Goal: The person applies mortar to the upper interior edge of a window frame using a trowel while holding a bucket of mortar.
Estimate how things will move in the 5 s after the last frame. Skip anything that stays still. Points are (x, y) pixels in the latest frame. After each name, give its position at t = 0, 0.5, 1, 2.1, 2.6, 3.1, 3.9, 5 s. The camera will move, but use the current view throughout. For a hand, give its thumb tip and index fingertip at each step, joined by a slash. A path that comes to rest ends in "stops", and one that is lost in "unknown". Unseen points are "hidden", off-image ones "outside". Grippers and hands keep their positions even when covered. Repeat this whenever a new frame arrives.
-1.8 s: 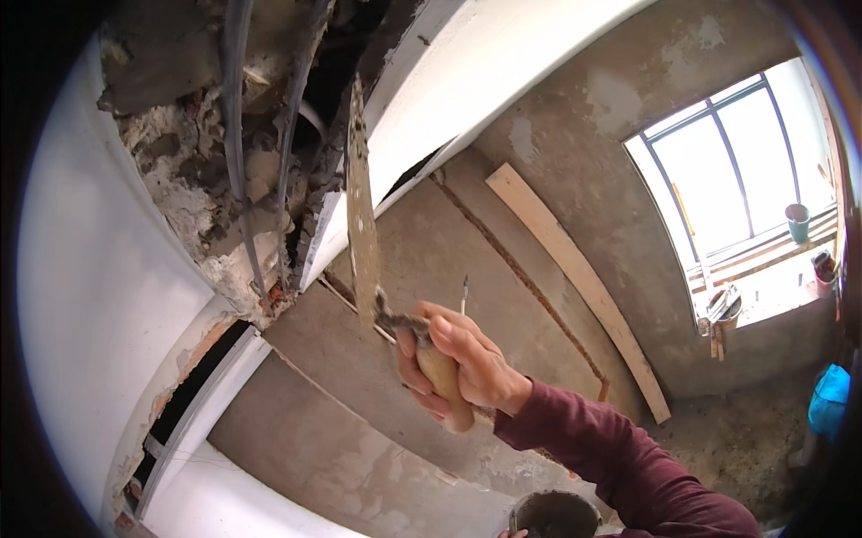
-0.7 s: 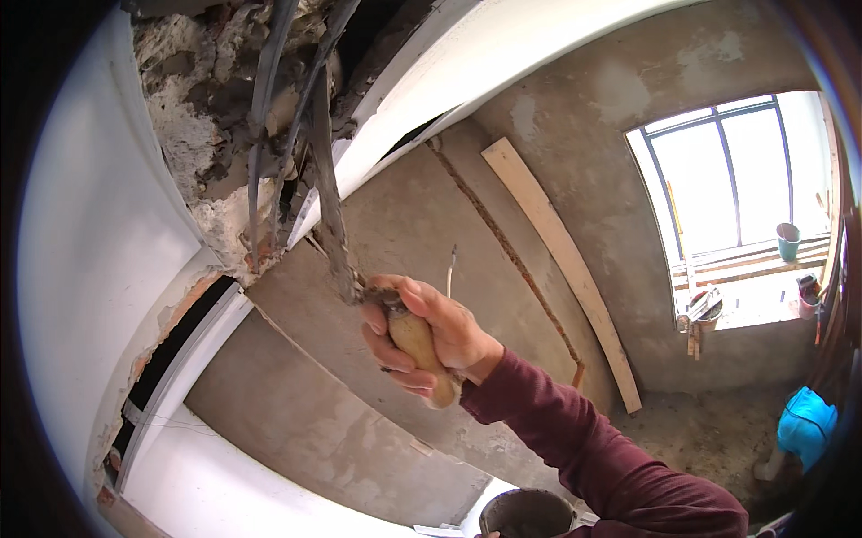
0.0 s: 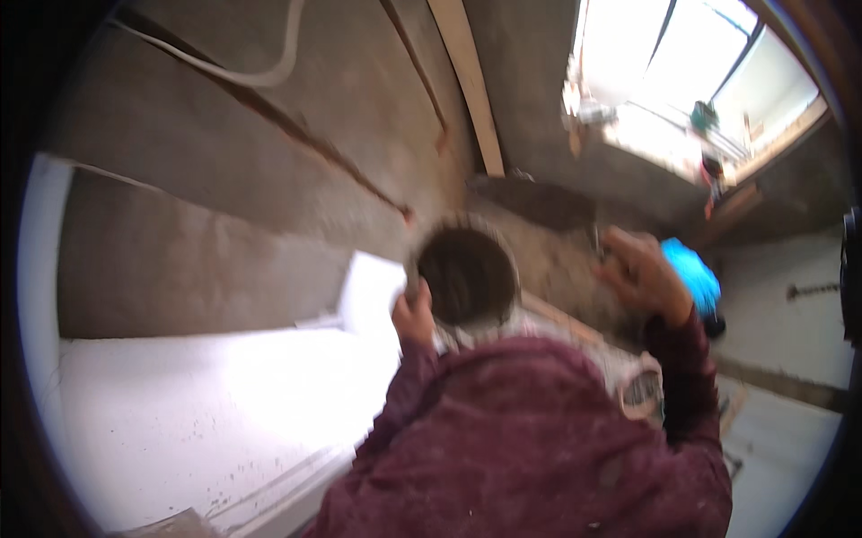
wooden-handled metal trowel: (566, 213) (503, 235) (512, 254) hidden (523, 278) (529, 259) (528, 280) (534, 280)
gray mortar bucket with rope handle: (465, 278) (479, 268) (479, 266) (483, 252) (478, 248) (488, 252) (494, 245) (498, 259)
left hand: (421, 281)/(420, 293) (436, 253)/(424, 272) (423, 252)/(421, 262) (487, 255)/(465, 260) (485, 257)/(467, 260) (464, 242)/(451, 242) (487, 261)/(471, 260) (470, 250)/(459, 247)
right hand: (604, 273)/(614, 259) (533, 272)/(527, 250) (524, 268)/(527, 265) (595, 159)/(563, 148) (620, 154)/(599, 156) (797, 220)/(772, 128) (644, 185)/(610, 172) (788, 230)/(762, 150)

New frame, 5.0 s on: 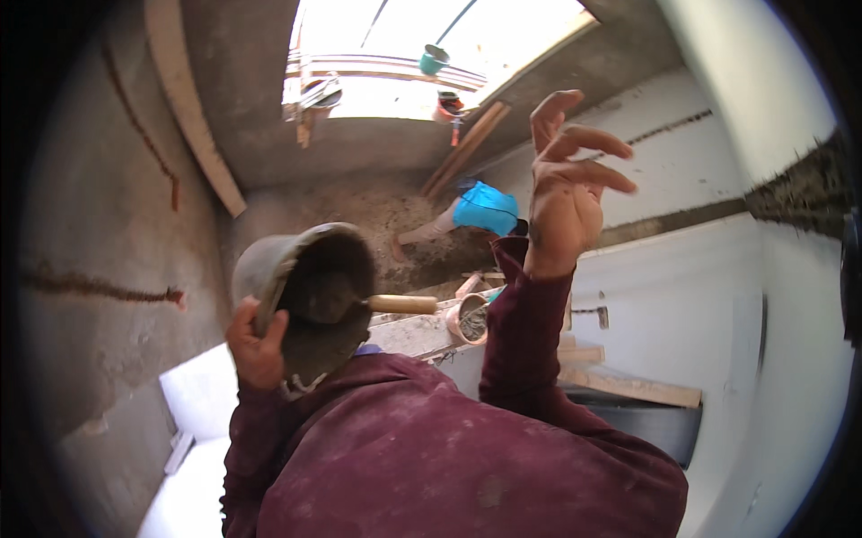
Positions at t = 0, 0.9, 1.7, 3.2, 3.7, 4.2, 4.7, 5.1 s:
wooden-handled metal trowel: (356, 303) (277, 308) (324, 288) (381, 301) (386, 293) (393, 290) (360, 309) (419, 269)
gray mortar bucket with rope handle: (310, 304) (252, 329) (293, 308) (353, 302) (359, 291) (364, 289) (357, 280) (318, 283)
left hand: (278, 313)/(266, 316) (209, 334)/(203, 323) (250, 303)/(247, 290) (315, 288)/(292, 312) (324, 272)/(301, 295) (343, 272)/(318, 284) (324, 267)/(302, 289) (245, 296)/(264, 302)
right hand: (600, 145)/(574, 93) (383, 341)/(364, 344) (437, 333)/(415, 325) (436, 327)/(430, 313) (454, 292)/(437, 275) (440, 271)/(441, 264) (403, 306)/(403, 289) (454, 298)/(457, 278)

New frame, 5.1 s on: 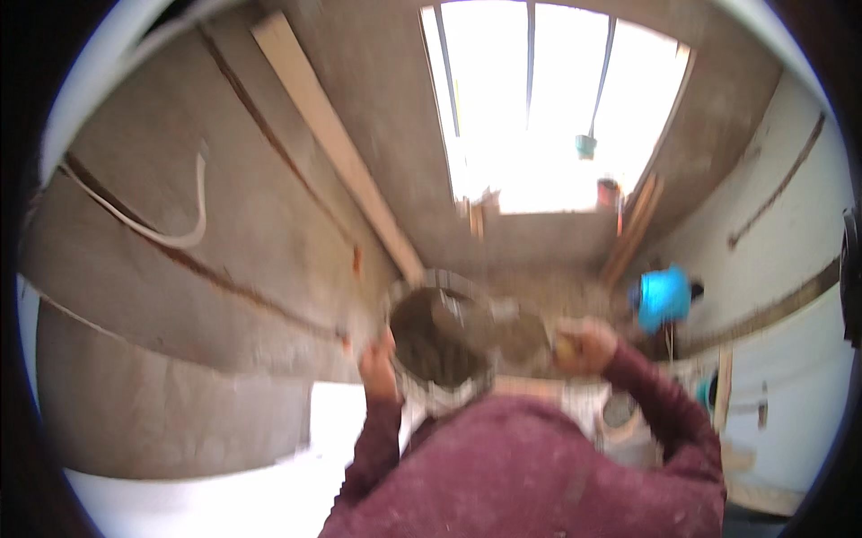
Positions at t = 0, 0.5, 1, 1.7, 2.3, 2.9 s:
wooden-handled metal trowel: (525, 339) (685, 276) hidden hidden hidden hidden
gray mortar bucket with rope handle: (440, 339) (432, 289) (438, 201) outside hidden (714, 73)
left hand: (380, 335)/(394, 343) (379, 272)/(377, 281) (293, 117)/(314, 120) unknown
right hand: (552, 368)/(562, 351) (679, 399)/(706, 350) unknown

